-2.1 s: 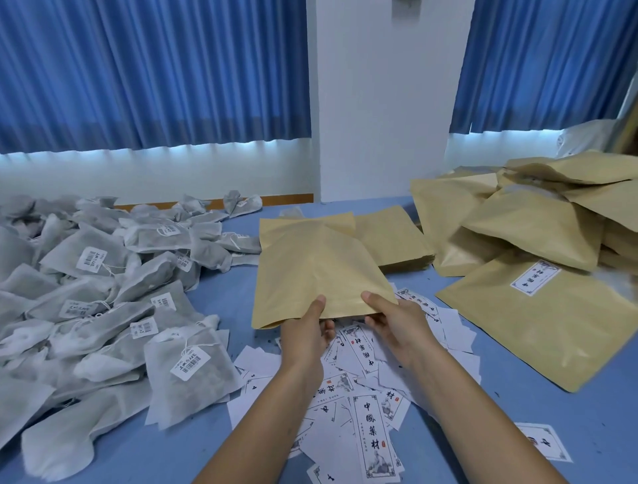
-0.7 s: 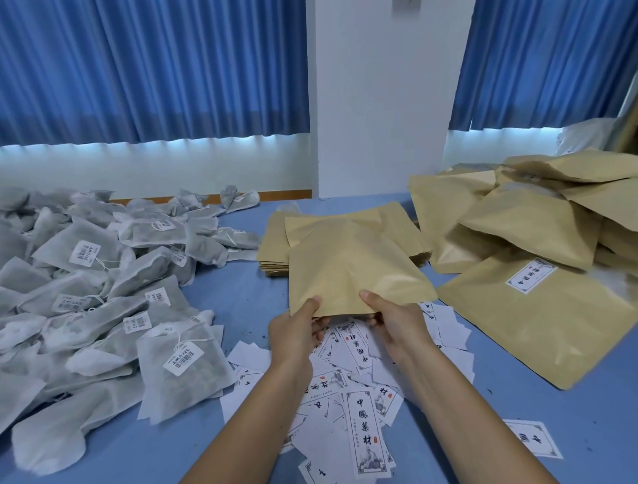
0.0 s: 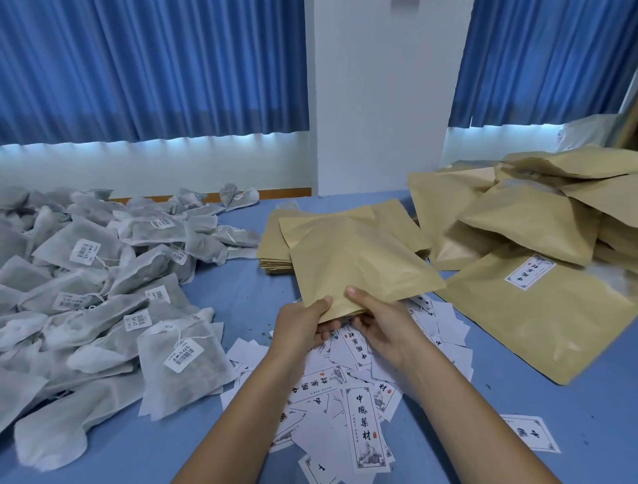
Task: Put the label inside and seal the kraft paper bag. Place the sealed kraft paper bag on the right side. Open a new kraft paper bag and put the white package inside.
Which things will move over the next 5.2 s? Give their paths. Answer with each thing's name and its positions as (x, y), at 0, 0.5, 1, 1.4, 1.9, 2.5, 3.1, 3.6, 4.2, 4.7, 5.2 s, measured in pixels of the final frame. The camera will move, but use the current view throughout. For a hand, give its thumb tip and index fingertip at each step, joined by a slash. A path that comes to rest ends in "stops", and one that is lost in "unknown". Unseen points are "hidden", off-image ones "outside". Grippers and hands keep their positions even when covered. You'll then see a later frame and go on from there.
kraft paper bag: (357, 261) (358, 261) (344, 259) (343, 260) (335, 258) (387, 203) (404, 176) stops
kraft paper bag: hidden hidden hidden hidden hidden (302, 228) (334, 232) (337, 259) (321, 250) (300, 252) (275, 226)
left hand: (332, 298)/(331, 305) (325, 294)/(335, 314) (317, 294)/(324, 313) (318, 294)/(326, 315) (313, 294)/(318, 293) (365, 226)/(364, 215) (331, 264)/(338, 260) (316, 289)/(328, 283) (343, 290)/(333, 294) (317, 286)/(319, 292) (276, 278)/(278, 282)
right hand: (343, 290)/(348, 287) (343, 297)/(345, 293) (359, 288)/(367, 284) (368, 288)/(373, 284) (378, 291)/(377, 291) (447, 225)/(444, 221) (424, 247)/(416, 244) (364, 286)/(358, 274) (340, 284)/(331, 271) (333, 282)/(319, 275) (334, 298)/(315, 290)

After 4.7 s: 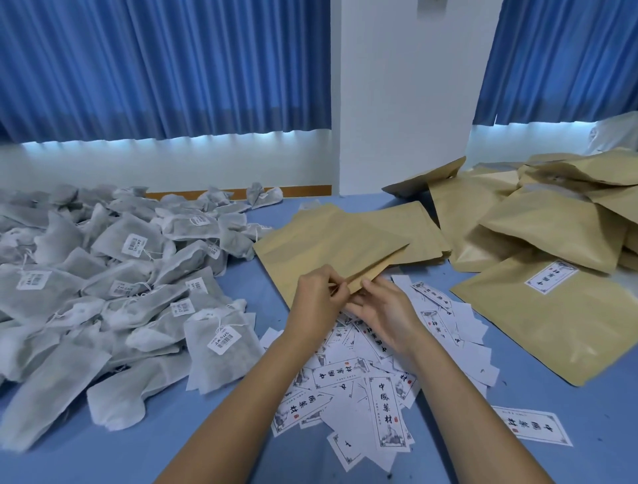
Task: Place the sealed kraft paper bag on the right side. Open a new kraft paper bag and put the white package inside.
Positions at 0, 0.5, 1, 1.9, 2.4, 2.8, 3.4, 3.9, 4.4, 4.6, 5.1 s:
kraft paper bag: (327, 251) (304, 226) (321, 245) (347, 252) (361, 236) (318, 244) (360, 260) (352, 245) (348, 238) (315, 247) (338, 253)
white sachet with tag: (223, 345) (223, 345) (223, 345) (235, 310) (344, 306) (354, 289) (365, 266) hidden hidden hidden hidden
square white sachet: hidden hidden hidden hidden (206, 348) (206, 348) (227, 306) (353, 297) hidden hidden hidden
left hand: (343, 283)/(345, 289) (305, 274)/(307, 278) (295, 287)/(324, 258) (263, 312)/(249, 281) (347, 276)/(335, 264) (326, 259)/(314, 252) (254, 346)/(223, 294) (318, 302)/(336, 269) (340, 267)/(340, 262) (320, 239)/(313, 228) (276, 299)/(282, 311)
right hand: (358, 280)/(345, 273) (358, 294)/(341, 286) (385, 299)/(368, 268) (369, 279)/(364, 277) (363, 288)/(350, 283) (342, 288)/(333, 289) (370, 283)/(363, 282) (355, 298)/(355, 288) (353, 295)/(346, 279) (324, 297)/(320, 291) (349, 295)/(343, 291)

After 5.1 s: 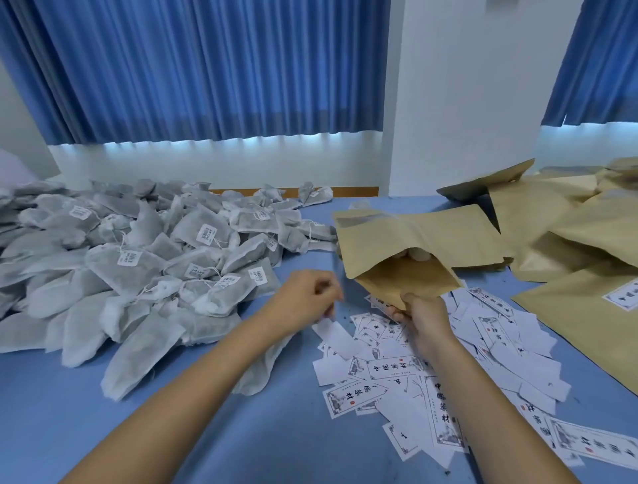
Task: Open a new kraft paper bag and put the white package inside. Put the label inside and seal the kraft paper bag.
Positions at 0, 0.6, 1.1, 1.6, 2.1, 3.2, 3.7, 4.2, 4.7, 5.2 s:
kraft paper bag: (394, 251) (392, 249) (394, 244) (400, 250) (402, 253) (405, 249) (403, 247) (406, 246) (404, 243) (391, 254)
long white sachet: (259, 369) (396, 287) (405, 271) (410, 261) (413, 263) hidden hidden hidden hidden hidden
white paper label: (336, 337) hidden hidden (342, 343) (345, 331) (416, 275) (414, 273) (412, 272) hidden hidden
left hand: (336, 290)/(341, 302) (371, 306)/(403, 264) (416, 267)/(419, 248) (337, 352)/(350, 330) (352, 328)/(352, 325) (393, 255)/(407, 241) (402, 273)/(399, 268) (406, 320)/(413, 303) (411, 288)/(413, 282) (419, 283)/(424, 278)
right hand: (403, 294)/(398, 289) (397, 288)/(394, 287) (409, 292)/(401, 289) (412, 292)/(403, 289) (413, 292)/(405, 289) (408, 299)/(402, 294) (418, 266)/(411, 272) (428, 282)/(424, 287) (429, 289)/(429, 291) (444, 274)/(435, 278)

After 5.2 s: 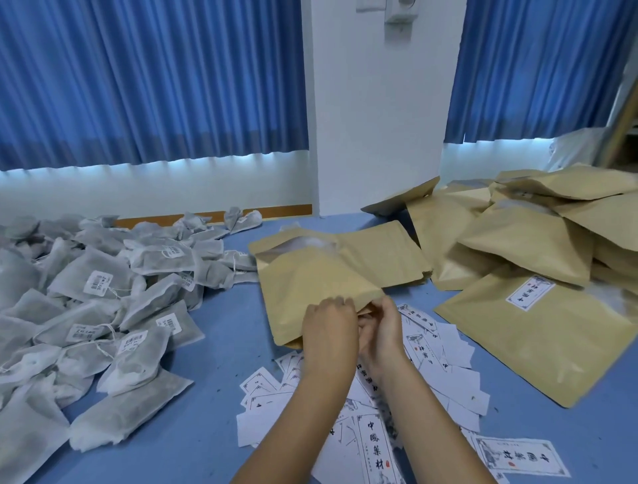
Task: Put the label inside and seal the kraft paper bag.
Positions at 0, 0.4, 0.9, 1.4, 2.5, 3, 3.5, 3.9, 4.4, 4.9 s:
kraft paper bag: (314, 284) (318, 287) (300, 283) (309, 287) (335, 281) (341, 282) (345, 281) (345, 281) (345, 281) (321, 283)
left hand: (344, 312)/(349, 306) (374, 336)/(372, 354) (308, 311)/(305, 308) (320, 314)/(320, 311) (320, 315)/(316, 320) (328, 315)/(332, 327) (325, 312)/(329, 327) (319, 309)/(324, 323) (322, 308)/(327, 322) (325, 314)/(317, 314)
right hand: (369, 299)/(359, 305) (364, 297)/(359, 300) (354, 306)/(348, 311) (346, 311)/(348, 314) (351, 313)/(356, 307) (340, 309)/(341, 311) (349, 309)/(355, 303) (362, 306)/(373, 299) (392, 300)/(397, 304) (359, 302)/(360, 302)

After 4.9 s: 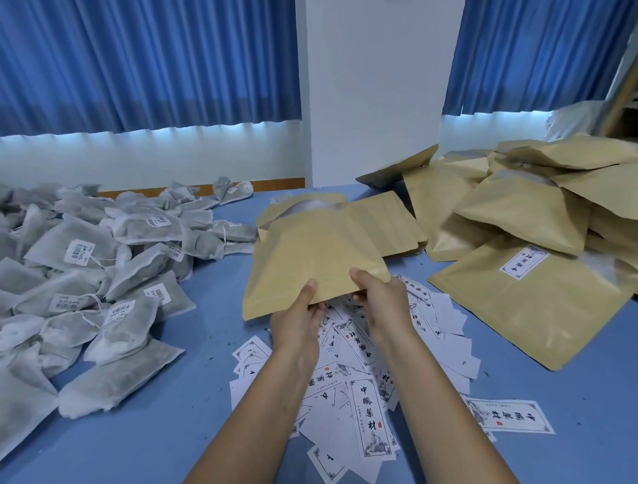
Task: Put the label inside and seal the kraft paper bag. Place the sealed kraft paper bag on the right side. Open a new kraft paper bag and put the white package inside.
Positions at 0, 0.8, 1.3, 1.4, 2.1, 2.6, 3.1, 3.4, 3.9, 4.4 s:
kraft paper bag: (314, 254) (315, 232) (424, 161) (416, 131) (359, 180) stops
kraft paper bag: (387, 223) (387, 223) (387, 223) (387, 223) (357, 208) (283, 236) (271, 246) (256, 249) (259, 246) (265, 248)
left hand: (319, 283)/(310, 283) (252, 257)/(269, 258) (372, 175)/(382, 179) (385, 136)/(388, 141) (322, 277)/(341, 257) (344, 297)/(339, 278) (322, 310)/(326, 287) (302, 291)/(312, 288) (296, 288)/(298, 289) (286, 284)/(287, 292)
right hand: (353, 271)/(354, 271) (387, 275)/(362, 265) (491, 190)/(482, 184) (499, 133)/(476, 140) (409, 217)/(395, 240) (341, 276)/(333, 272) (326, 293)/(317, 278) (306, 292)/(302, 277) (317, 306)/(304, 309) (310, 296)/(301, 302)

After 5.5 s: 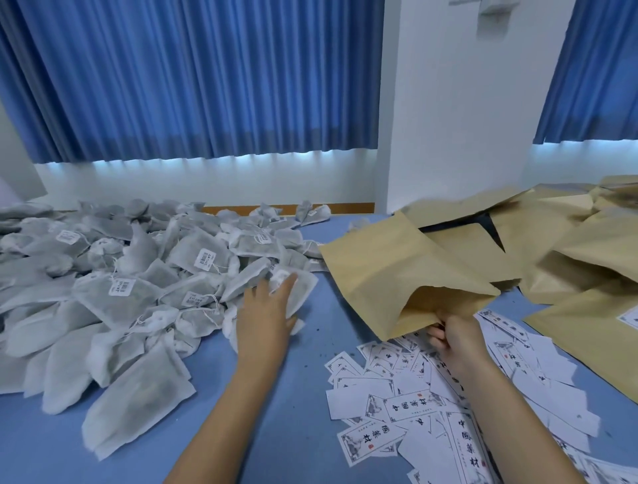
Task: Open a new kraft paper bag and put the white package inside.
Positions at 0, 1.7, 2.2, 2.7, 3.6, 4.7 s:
kraft paper bag: (404, 274) (434, 247) (419, 241) (395, 242) (428, 261) (416, 259)
plump white sachet with tag: (287, 286) hidden hidden hidden (418, 266) hidden
oblong white sachet: (235, 325) (303, 309) (303, 309) (303, 309) (349, 315) hidden
right hand: (437, 317)/(443, 317) (418, 308)/(419, 285) (414, 316)/(421, 271) (399, 313)/(395, 277) (428, 298)/(431, 294) (429, 301)/(430, 302)

